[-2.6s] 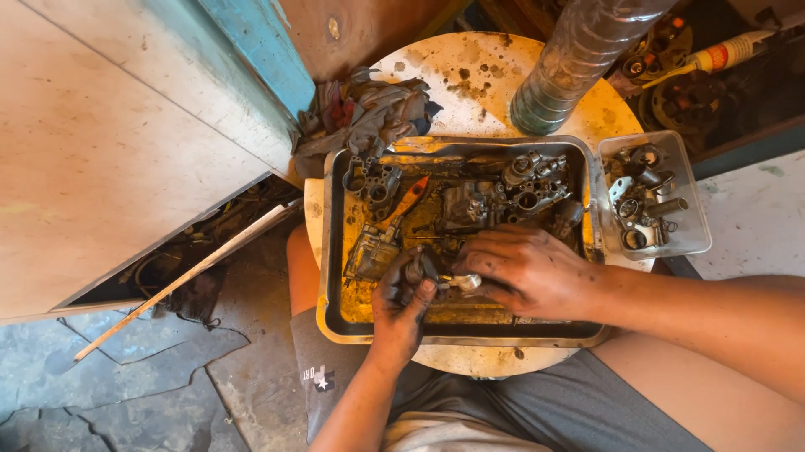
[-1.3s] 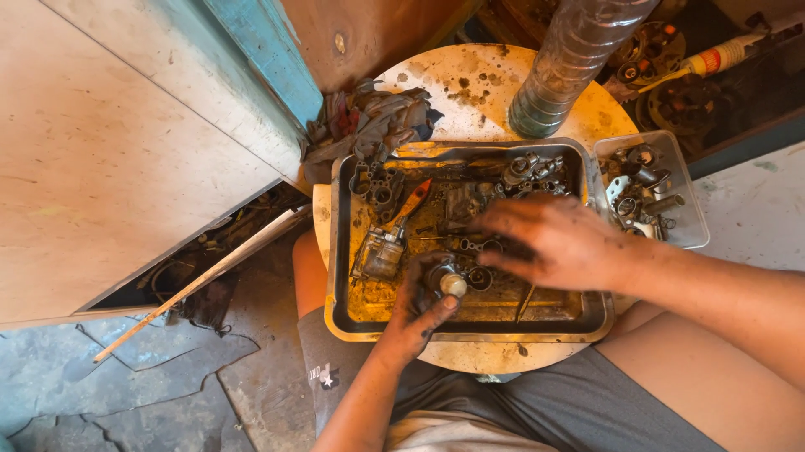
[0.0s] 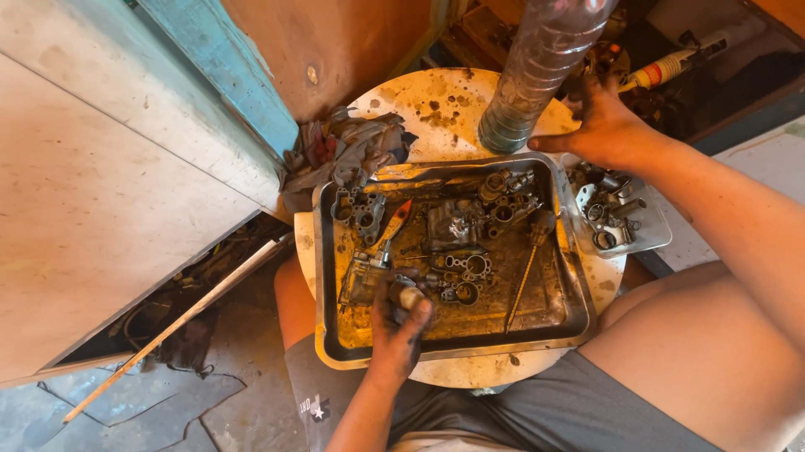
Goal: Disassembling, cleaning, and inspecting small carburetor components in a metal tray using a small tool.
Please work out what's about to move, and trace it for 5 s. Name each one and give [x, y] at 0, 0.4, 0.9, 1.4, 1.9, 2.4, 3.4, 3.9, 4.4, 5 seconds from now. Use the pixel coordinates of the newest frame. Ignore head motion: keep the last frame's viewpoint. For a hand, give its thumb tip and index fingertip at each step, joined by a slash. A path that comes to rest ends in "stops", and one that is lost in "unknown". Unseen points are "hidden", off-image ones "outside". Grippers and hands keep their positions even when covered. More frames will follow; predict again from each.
round metal carburetor cover: [409, 296] [471, 288] [467, 288] [475, 289] [471, 291] [467, 288] [466, 292] [466, 291] [495, 315] [504, 315]
flat carburetor body with round holes: [463, 270] [463, 270] [463, 270] [463, 270] [463, 270] [463, 270] [463, 270] [464, 263] [495, 286] [500, 288]
long screwdriver with brown handle: [531, 261] [531, 261] [531, 261] [531, 261] [531, 261] [531, 265] [553, 224] [556, 233] stops
left hand: [428, 303]/[413, 273] [462, 302]/[456, 271] [461, 308]/[470, 276] [472, 307]/[474, 280] [455, 306]/[455, 281] [477, 306]/[460, 279] [436, 307]/[418, 276] [496, 308]/[434, 259] [523, 325]/[473, 287] [419, 290]/[416, 250]
right hand: [532, 147]/[568, 75] [540, 156]/[556, 109] [551, 159]/[564, 126] [557, 162]/[566, 132] [543, 208]/[555, 199] [545, 255]/[526, 244] [566, 231]/[558, 221] [569, 240]/[566, 235] [573, 246]/[580, 246] [574, 239]/[588, 241]

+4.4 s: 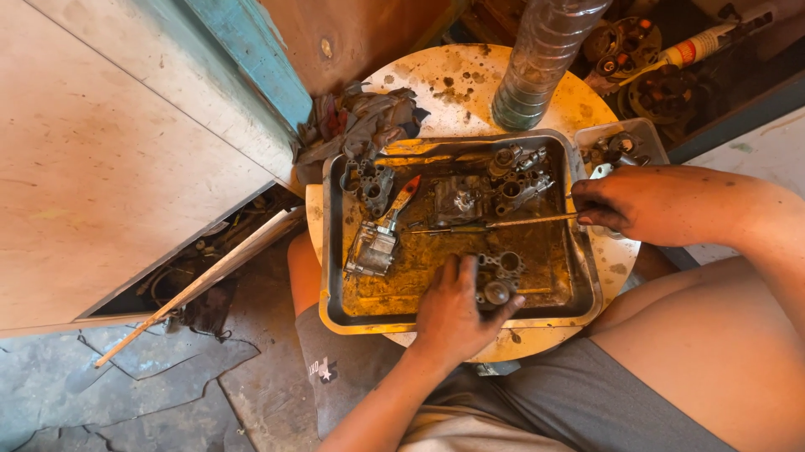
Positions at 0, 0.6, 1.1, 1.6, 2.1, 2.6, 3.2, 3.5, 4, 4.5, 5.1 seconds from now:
long screwdriver with brown handle: [569, 216] [570, 211] [573, 211] [575, 206] [577, 209] [580, 210] [580, 210] [580, 205] [589, 207] stops
left hand: [521, 300]/[474, 262] [423, 266]/[421, 225] [440, 256]/[428, 247] [462, 270]/[461, 262] [462, 279]/[454, 265] [485, 288]/[490, 286] [499, 286]/[502, 276] [524, 277]/[529, 258] [519, 296]/[534, 273] [519, 308]/[534, 277] [541, 321]/[514, 261]
right hand: [577, 221]/[585, 224] [578, 214]/[594, 218] [579, 215]/[597, 216] [582, 208]/[597, 211] [585, 210]/[595, 212] [587, 210]/[597, 212] [590, 210]/[591, 212] [591, 207]/[594, 208] [601, 212]/[610, 212] stops

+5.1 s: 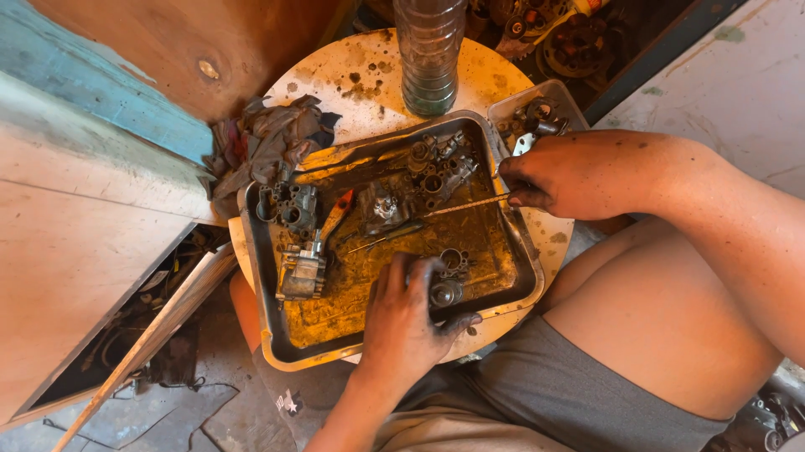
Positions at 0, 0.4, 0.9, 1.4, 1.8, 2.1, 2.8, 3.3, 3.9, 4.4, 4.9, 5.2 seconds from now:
round metal carburetor cover: [445, 294] [441, 292] [384, 284] [389, 281] [390, 284] [388, 285] [388, 284] [385, 285] stops
flat carburetor body with round holes: [449, 265] [440, 265] [396, 256] [400, 254] [398, 255] [396, 254] [395, 255] [385, 257] stops
long screwdriver with brown handle: [504, 197] [494, 196] [431, 181] [401, 216] [396, 219] [396, 222] [398, 246] [412, 211] [438, 162] [399, 232] [439, 227] [443, 231]
left hand: [477, 320]/[439, 264] [457, 313]/[424, 276] [412, 289]/[381, 253] [413, 286]/[395, 264] [407, 280]/[397, 271] [406, 281]/[396, 270] [405, 282]/[389, 272] [381, 277]/[370, 282] [355, 289]/[346, 291] [336, 296]/[328, 292] [287, 288]/[300, 284] [288, 289]/[347, 268]
right hand: [509, 205]/[517, 197] [543, 200]/[480, 197] [440, 185]/[418, 118] [423, 207]/[382, 177] [415, 203]/[382, 201] [416, 211]/[382, 209] [431, 254]/[380, 215] [436, 224]/[419, 150] [469, 98]/[475, 61] [417, 254]/[391, 227] [442, 235]/[440, 225] [446, 240]/[446, 230]

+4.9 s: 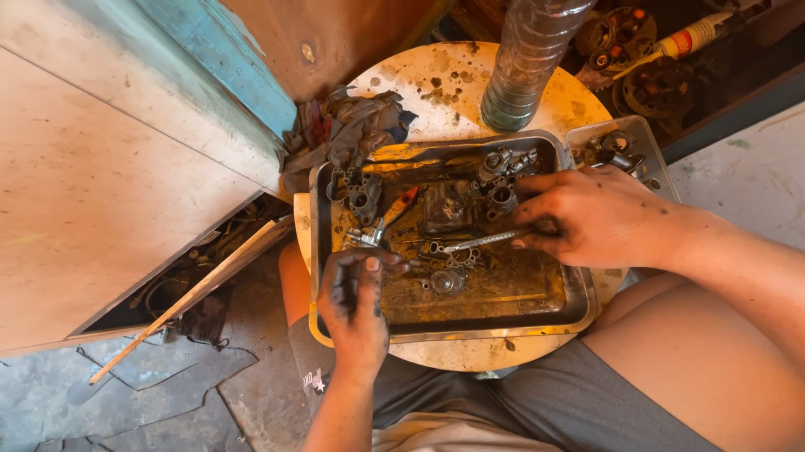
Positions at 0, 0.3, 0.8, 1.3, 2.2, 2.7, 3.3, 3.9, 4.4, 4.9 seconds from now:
long screwdriver with brown handle: [513, 234] [517, 238] [511, 269] [511, 287] [521, 228] [490, 242] [501, 228] [492, 222] [494, 233] [499, 235]
left hand: [373, 261]/[381, 260] [373, 262]/[426, 254] [431, 293]/[473, 291] [502, 346]/[513, 333] [472, 291]/[484, 299] [463, 283]/[474, 295] [433, 263]/[435, 232] [466, 282]/[452, 262] [460, 287]/[452, 268] [461, 289]/[453, 266]
right hand: [516, 242]/[512, 232] [519, 247]/[517, 238] [534, 258]/[529, 255] [500, 280]/[512, 290] [550, 208]/[537, 149] [512, 255]/[514, 206] [503, 251]/[495, 191] [503, 231]/[482, 198] [512, 234]/[490, 216] [521, 229]/[505, 227]

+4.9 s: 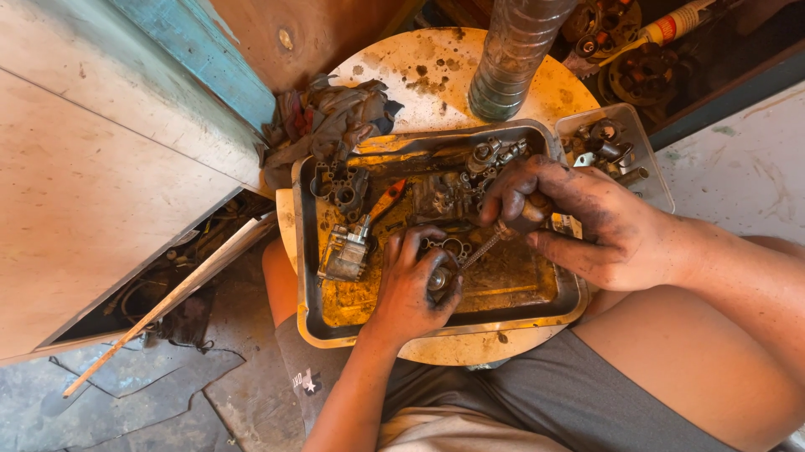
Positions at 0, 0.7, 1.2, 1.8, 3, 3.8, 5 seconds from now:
long screwdriver with brown handle: [503, 232] [499, 238] [483, 254] [475, 249] [474, 252] [469, 262] [479, 258]
left hand: [457, 285]/[449, 262] [458, 283]/[450, 264] [449, 284]/[452, 261] [453, 278]/[452, 268] [455, 279]/[454, 266] [465, 292]/[446, 266] [467, 279]/[468, 269]
right hand: [526, 226]/[509, 224] [526, 236]/[499, 238] [490, 285]/[474, 242] [506, 261]/[470, 234] [505, 264]/[487, 250] [494, 291]/[471, 253] [519, 271]/[490, 256]

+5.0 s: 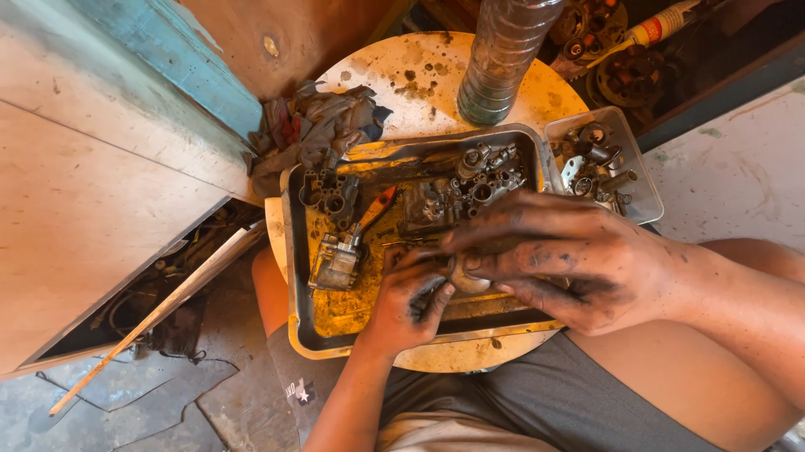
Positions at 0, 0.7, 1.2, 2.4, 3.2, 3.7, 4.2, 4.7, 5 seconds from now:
left hand: [456, 289]/[457, 278] [458, 286]/[453, 277] [462, 286]/[444, 276] [452, 287]/[447, 283] [458, 290]/[452, 275] [454, 286]/[451, 283] [456, 288]/[452, 282] [439, 287]/[449, 276] [432, 296]/[448, 265]
right hand: [503, 289]/[473, 274] [489, 303]/[453, 286] [486, 305]/[462, 276] [519, 271]/[455, 283] [488, 306]/[452, 279] [488, 306]/[456, 285] [484, 308]/[455, 276] [490, 305]/[469, 287] [478, 326]/[462, 285]

